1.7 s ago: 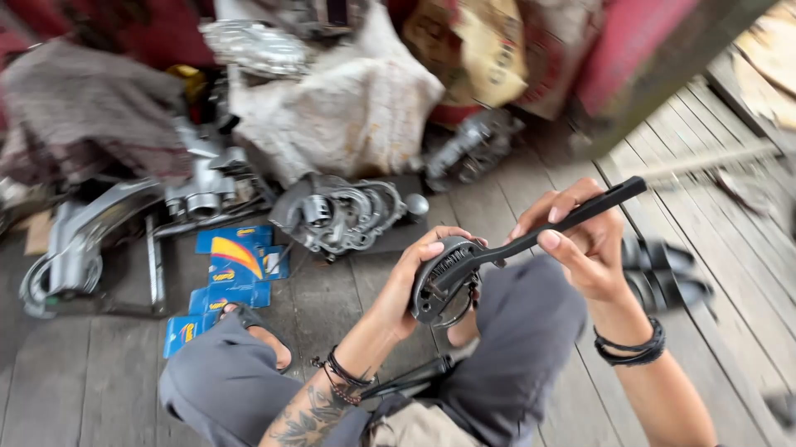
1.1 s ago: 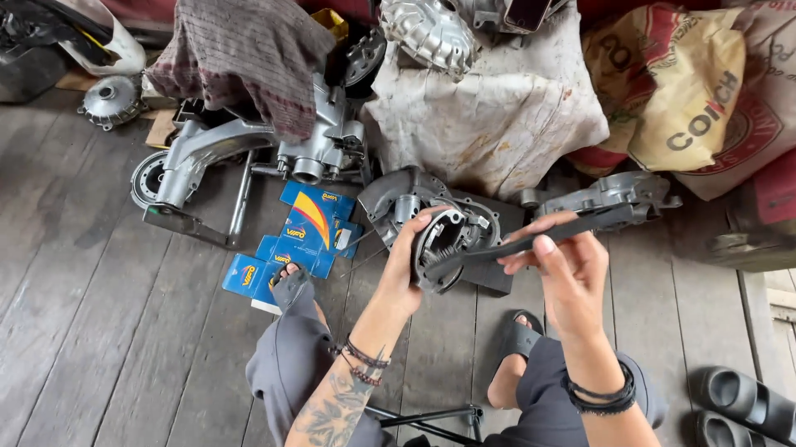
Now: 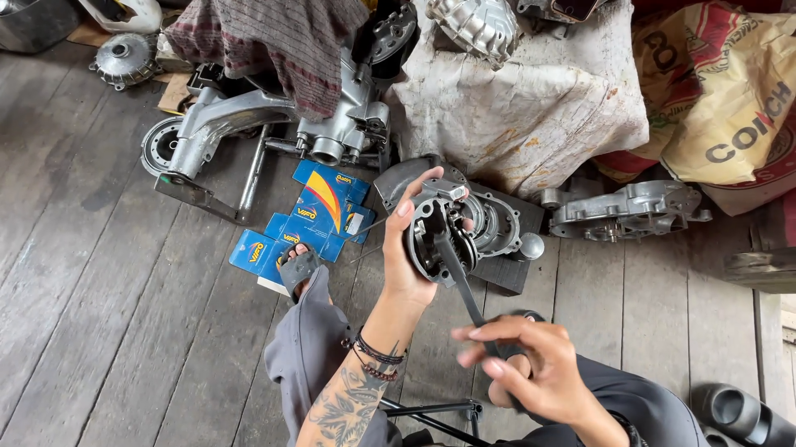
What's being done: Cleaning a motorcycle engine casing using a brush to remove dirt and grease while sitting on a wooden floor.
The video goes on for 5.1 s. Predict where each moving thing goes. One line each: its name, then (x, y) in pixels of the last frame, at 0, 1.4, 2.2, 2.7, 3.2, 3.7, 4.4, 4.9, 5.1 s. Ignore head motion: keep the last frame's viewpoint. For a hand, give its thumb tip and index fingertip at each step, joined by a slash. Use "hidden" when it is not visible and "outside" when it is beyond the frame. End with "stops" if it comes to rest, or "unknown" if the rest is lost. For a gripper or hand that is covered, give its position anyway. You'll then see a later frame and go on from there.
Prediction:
small grey metal engine casing: (438, 236) (414, 228) (457, 237) (460, 239) (462, 238) (468, 234) (441, 228) (452, 233) (467, 235)
black-handled scrub brush: (479, 320) (495, 288) (499, 295) (507, 310) (550, 290) (470, 277) (483, 285) (475, 306) (473, 291)
left hand: (409, 208)/(437, 169) (378, 212)/(402, 167) (448, 215)/(464, 182) (446, 214)/(465, 184) (439, 205)/(474, 181) (460, 218)/(484, 190) (408, 195)/(450, 190) (422, 194)/(469, 196) (438, 198)/(478, 206)
right hand: (487, 364)/(478, 340) (509, 309)/(503, 298) (508, 318)/(500, 298) (520, 334)/(509, 314) (531, 310)/(516, 261) (455, 283)/(449, 255) (465, 287)/(485, 228) (484, 318)/(482, 279) (480, 300)/(471, 266)

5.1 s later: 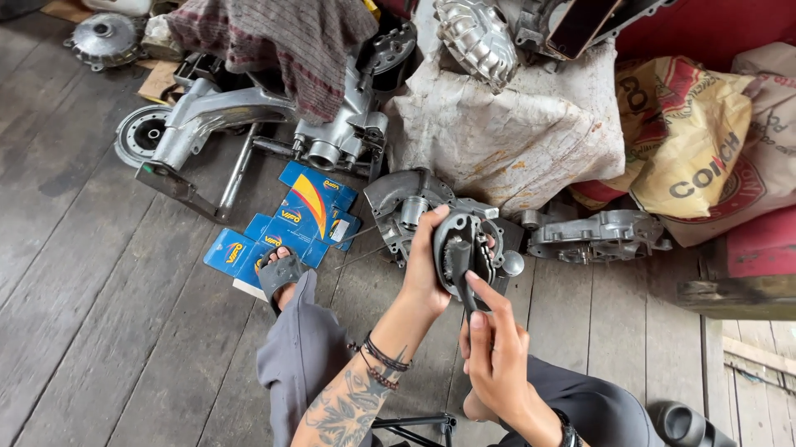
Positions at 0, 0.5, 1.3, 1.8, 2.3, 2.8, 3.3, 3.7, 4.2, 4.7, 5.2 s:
small grey metal engine casing: (464, 248) (473, 259) (484, 259) (475, 261) (488, 277) (478, 278) (466, 269) stops
black-handled scrub brush: (470, 304) (480, 301) (472, 319) (475, 315) (488, 322) (477, 323) (463, 328) (470, 322) (457, 336) (455, 350) (458, 347)
left hand: (438, 210)/(476, 220) (450, 215)/(483, 226) (462, 217)/(480, 223) (458, 213)/(494, 230) (473, 229)/(512, 249) (462, 230)/(500, 251) (446, 223)/(485, 238) (449, 223)/(489, 239) (444, 217)/(484, 237) (439, 226)/(471, 231) (446, 226)/(482, 238)
right hand: (476, 313)/(469, 279) (487, 311)/(482, 276) (475, 337)/(475, 300) (475, 329)/(480, 291) (488, 344)/(500, 306) (478, 336)/(483, 299) (463, 346)/(467, 307) (471, 338)/(476, 300) (459, 349)/(464, 313) (459, 365)/(461, 330) (460, 363)/(464, 328)

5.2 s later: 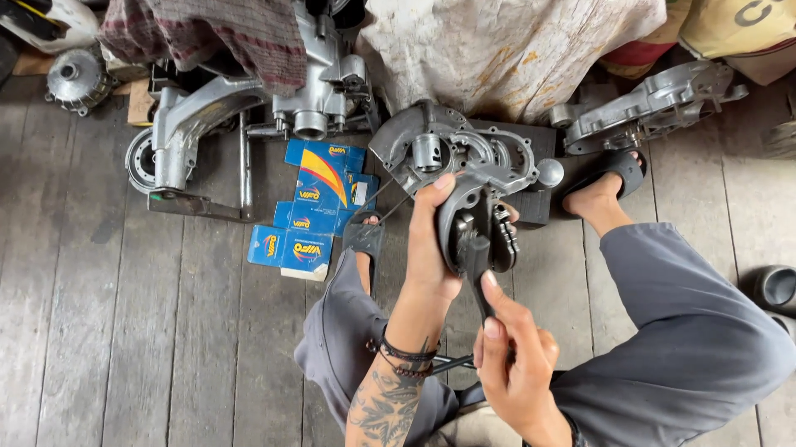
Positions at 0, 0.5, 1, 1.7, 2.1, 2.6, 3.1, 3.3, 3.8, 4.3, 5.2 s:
small grey metal engine casing: (475, 222) (476, 220) (478, 221) (459, 227) (470, 224) (468, 224) (469, 214) (478, 218) (478, 221) (470, 225) (470, 223)
black-handled scrub brush: (485, 305) (481, 300) (493, 285) (477, 306) (482, 291) (483, 305) (485, 305) (495, 273) stops
left hand: (439, 181)/(484, 180) (437, 174)/(490, 186) (441, 181)/(484, 173) (417, 187)/(458, 179) (432, 188)/(476, 175) (433, 186)/(474, 176) (430, 181)/(470, 168) (444, 187)/(485, 186) (443, 186)/(483, 181) (434, 183)/(477, 172) (432, 180)/(472, 173)
right hand: (492, 320)/(487, 285) (489, 311)/(480, 274) (500, 299)/(495, 262) (482, 318)/(478, 283) (489, 305)/(485, 269) (489, 317)/(485, 284) (490, 314)/(483, 283) (499, 286)/(494, 250) (497, 285)/(491, 247) (496, 284)/(490, 246) (493, 280)/(487, 243)

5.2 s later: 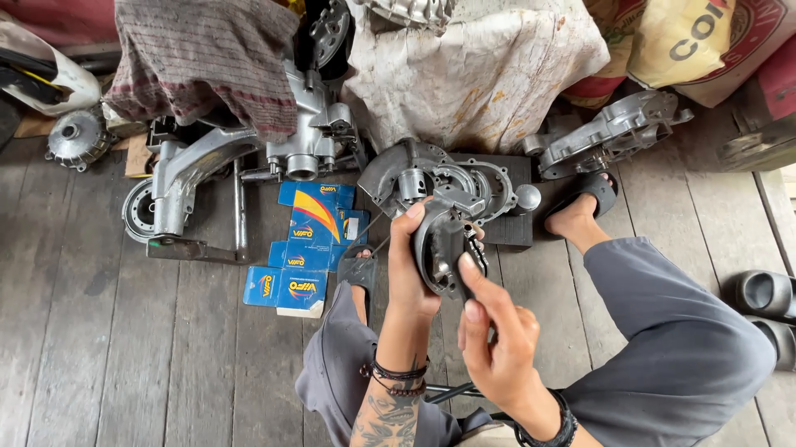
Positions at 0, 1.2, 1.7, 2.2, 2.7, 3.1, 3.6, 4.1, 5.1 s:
small grey metal engine casing: (449, 248) (455, 250) (453, 252) (463, 254) (460, 252) (456, 250) (464, 246) (465, 246) (454, 252)
black-handled scrub brush: (468, 292) (479, 340) (479, 330) (488, 313) (479, 321) (476, 317) (484, 314) (489, 293) (485, 329)
left hand: (412, 211)/(448, 203) (418, 219)/(453, 206) (416, 220)/(451, 204) (435, 233)/(444, 207) (430, 222)/(460, 208) (425, 218)/(458, 205) (436, 221)/(472, 206) (438, 220)/(475, 214) (426, 233)/(464, 217)
right hand: (473, 300)/(464, 266) (471, 349)/(482, 310) (474, 344)/(481, 304) (483, 329)/(488, 290) (474, 332)/(477, 296) (471, 327)/(475, 292) (479, 324)/(484, 291) (486, 304)/(492, 270) (483, 339)/(482, 307)

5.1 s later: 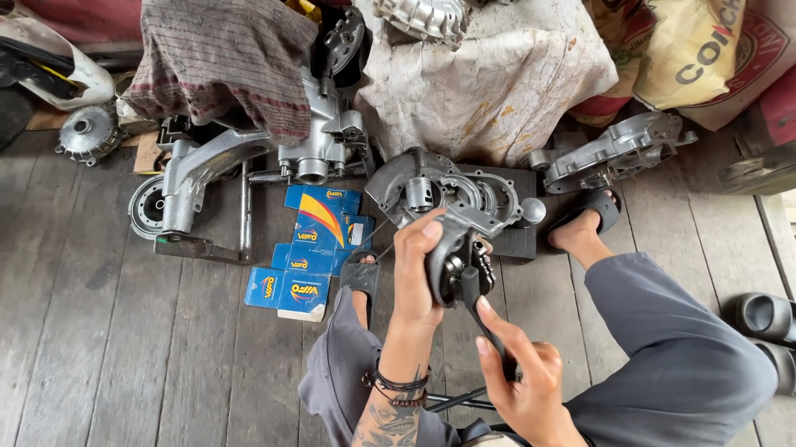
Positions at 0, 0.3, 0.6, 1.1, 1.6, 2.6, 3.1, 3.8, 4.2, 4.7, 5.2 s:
black-handled scrub brush: (488, 333) (549, 342) (519, 328) (496, 324) (488, 334) (528, 349) (497, 339) (493, 347) (496, 346) (540, 307) (497, 286)
left hand: (433, 235)/(471, 221) (420, 217)/(449, 203) (434, 227)/(463, 203) (442, 233)/(474, 215) (423, 222)/(462, 209) (437, 237)/(459, 210) (423, 236)/(434, 215) (423, 242)/(428, 220) (418, 239)/(426, 218) (424, 230)/(455, 212) (426, 228)/(445, 207)
right hand: (486, 342)/(486, 310) (544, 357)/(560, 335) (512, 339)/(524, 310) (493, 333)/(493, 308) (485, 342)/(480, 315) (518, 356)/(526, 330) (495, 348)/(483, 320) (495, 358)/(480, 332) (494, 360)/(496, 338) (481, 293)/(493, 264) (459, 274)/(463, 259)

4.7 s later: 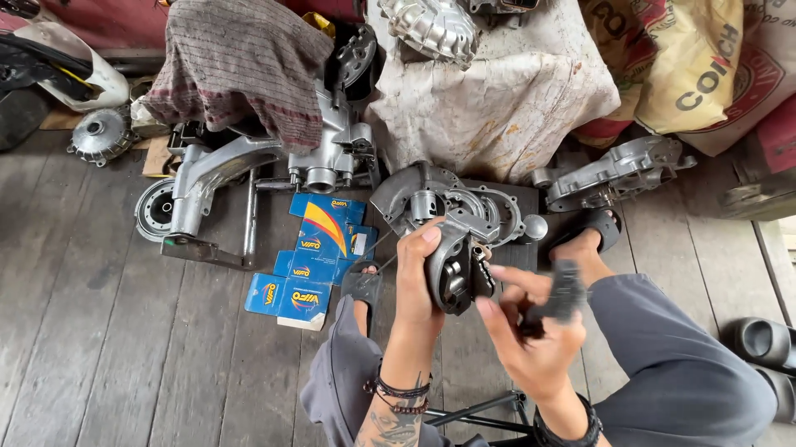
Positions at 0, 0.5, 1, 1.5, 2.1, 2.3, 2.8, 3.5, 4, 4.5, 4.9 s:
small grey metal engine casing: (458, 263) (462, 257) (459, 257) (447, 260) (468, 264) (475, 263) (477, 264) (488, 271) (458, 263) (456, 258) (469, 265)
black-handled scrub brush: (541, 317) (500, 294) (495, 310) (510, 338) (521, 320) (528, 312) (532, 307) (536, 324) (506, 343) (505, 301) (488, 316)
left hand: (432, 238)/(461, 223) (433, 237)/(451, 220) (433, 235)/(450, 218) (410, 222)/(449, 222) (443, 243)/(450, 227) (458, 248)/(476, 232) (467, 252)/(479, 235) (477, 251)/(493, 263) (422, 228)/(449, 220) (423, 232)/(437, 208) (444, 239)/(472, 233)
right hand: (484, 302)/(497, 274) (464, 282)/(469, 266) (464, 280)/(470, 275) (497, 345)/(514, 295) (482, 309)/(473, 276) (481, 301)/(479, 281) (487, 300)/(483, 280) (489, 290)/(502, 287) (472, 361)/(504, 288) (498, 310)/(505, 276) (485, 326)/(488, 298)

